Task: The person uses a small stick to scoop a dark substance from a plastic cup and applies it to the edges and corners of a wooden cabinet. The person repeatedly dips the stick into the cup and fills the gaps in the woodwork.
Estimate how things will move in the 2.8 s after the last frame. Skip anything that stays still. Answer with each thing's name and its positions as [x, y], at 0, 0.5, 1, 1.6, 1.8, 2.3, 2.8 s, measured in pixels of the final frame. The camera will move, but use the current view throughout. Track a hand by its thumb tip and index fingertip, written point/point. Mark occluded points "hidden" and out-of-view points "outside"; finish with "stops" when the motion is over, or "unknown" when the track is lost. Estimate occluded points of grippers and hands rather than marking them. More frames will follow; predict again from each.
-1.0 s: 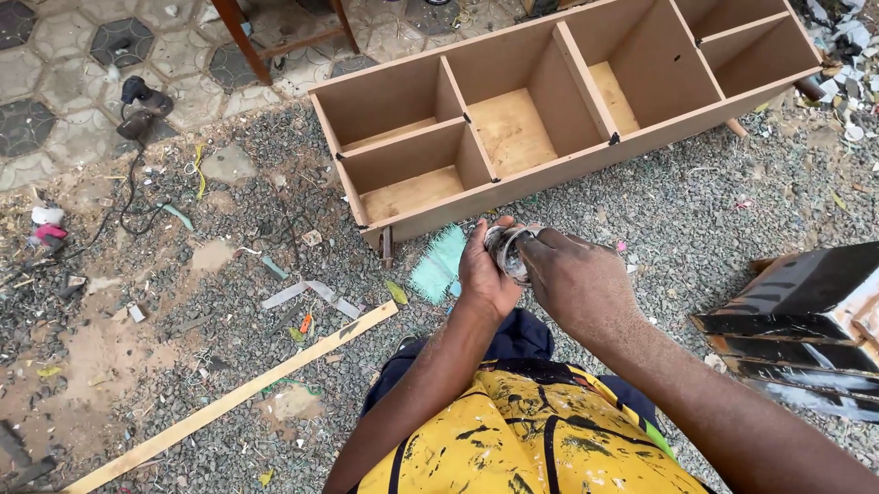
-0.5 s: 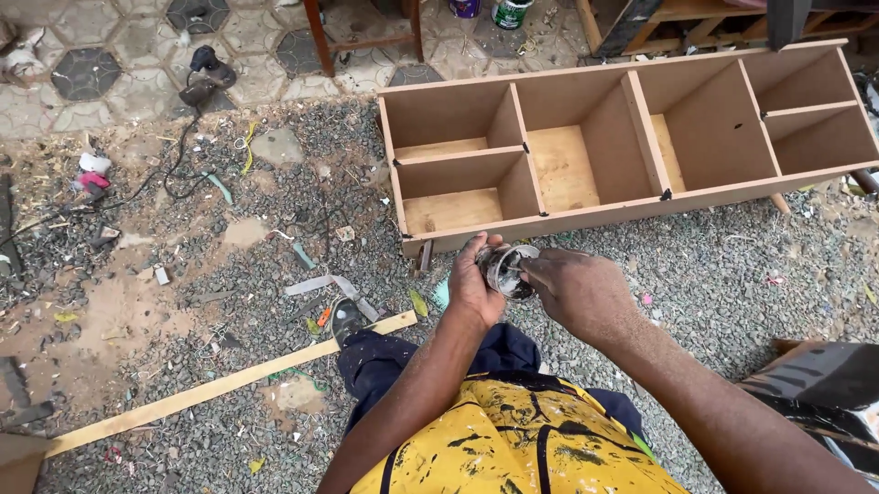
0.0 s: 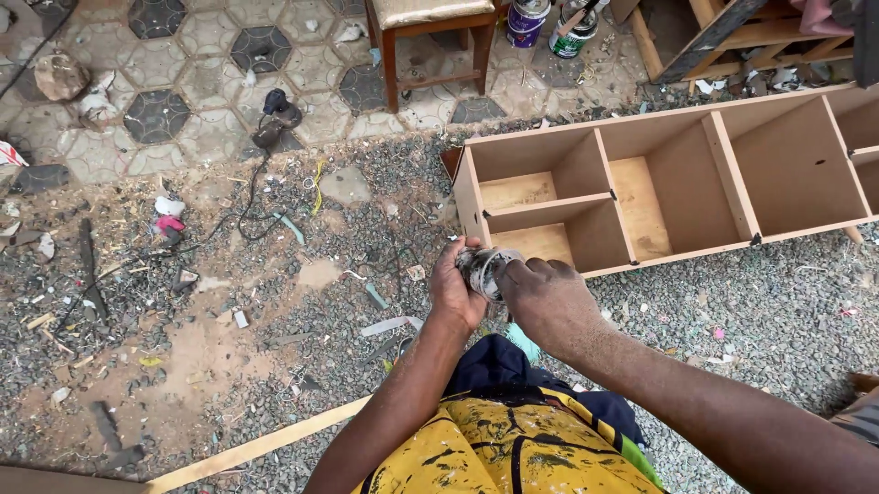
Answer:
plastic cup of dark filler: [490, 272] [427, 170] [437, 40] outside outside outside outside
left hand: [463, 241]/[476, 243] [400, 130]/[413, 134] [420, 5]/[433, 6] outside outside outside outside
right hand: [514, 289]/[515, 294] [416, 155]/[412, 158] outside outside outside outside outside

